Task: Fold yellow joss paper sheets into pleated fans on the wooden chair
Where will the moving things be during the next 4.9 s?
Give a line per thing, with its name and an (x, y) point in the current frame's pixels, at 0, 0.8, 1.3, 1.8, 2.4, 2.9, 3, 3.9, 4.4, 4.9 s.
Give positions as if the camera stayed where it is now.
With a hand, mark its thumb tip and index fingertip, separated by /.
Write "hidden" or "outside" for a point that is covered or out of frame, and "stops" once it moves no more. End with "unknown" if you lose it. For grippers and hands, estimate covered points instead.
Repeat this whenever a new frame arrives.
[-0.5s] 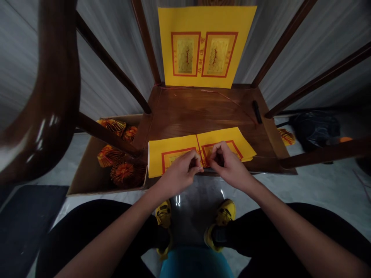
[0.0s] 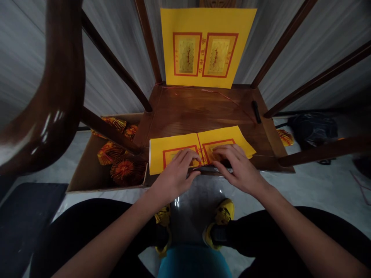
string-tied stack of yellow joss paper: (201, 149) (209, 139) (211, 130) (212, 130) (212, 131) (214, 132) (214, 130) (213, 134) (218, 137) (218, 136)
left hand: (197, 171)/(199, 161) (166, 144)/(160, 141) (179, 137)/(168, 131) (181, 135)/(164, 130) (177, 139)/(169, 133) (182, 143)/(177, 135) (185, 143)/(180, 138) (180, 137)/(176, 136) (183, 138)/(179, 137) (181, 137)/(178, 133)
right hand: (216, 165)/(212, 154) (255, 142)/(261, 141) (247, 140)/(253, 130) (251, 133)/(255, 129) (250, 139)/(251, 132) (248, 140)/(253, 134) (248, 140)/(253, 134) (249, 135)/(251, 119) (223, 141)/(222, 127) (229, 135)/(223, 136)

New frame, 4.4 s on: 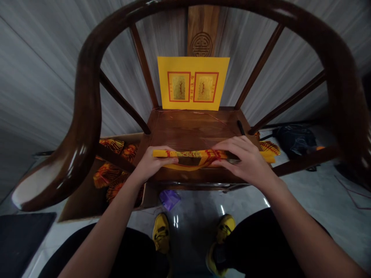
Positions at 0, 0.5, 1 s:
left hand: (181, 160)/(177, 158) (179, 159)/(176, 155) (196, 155)/(207, 143)
right hand: (214, 161)/(213, 150) (219, 156)/(214, 158) (217, 155)/(210, 156)

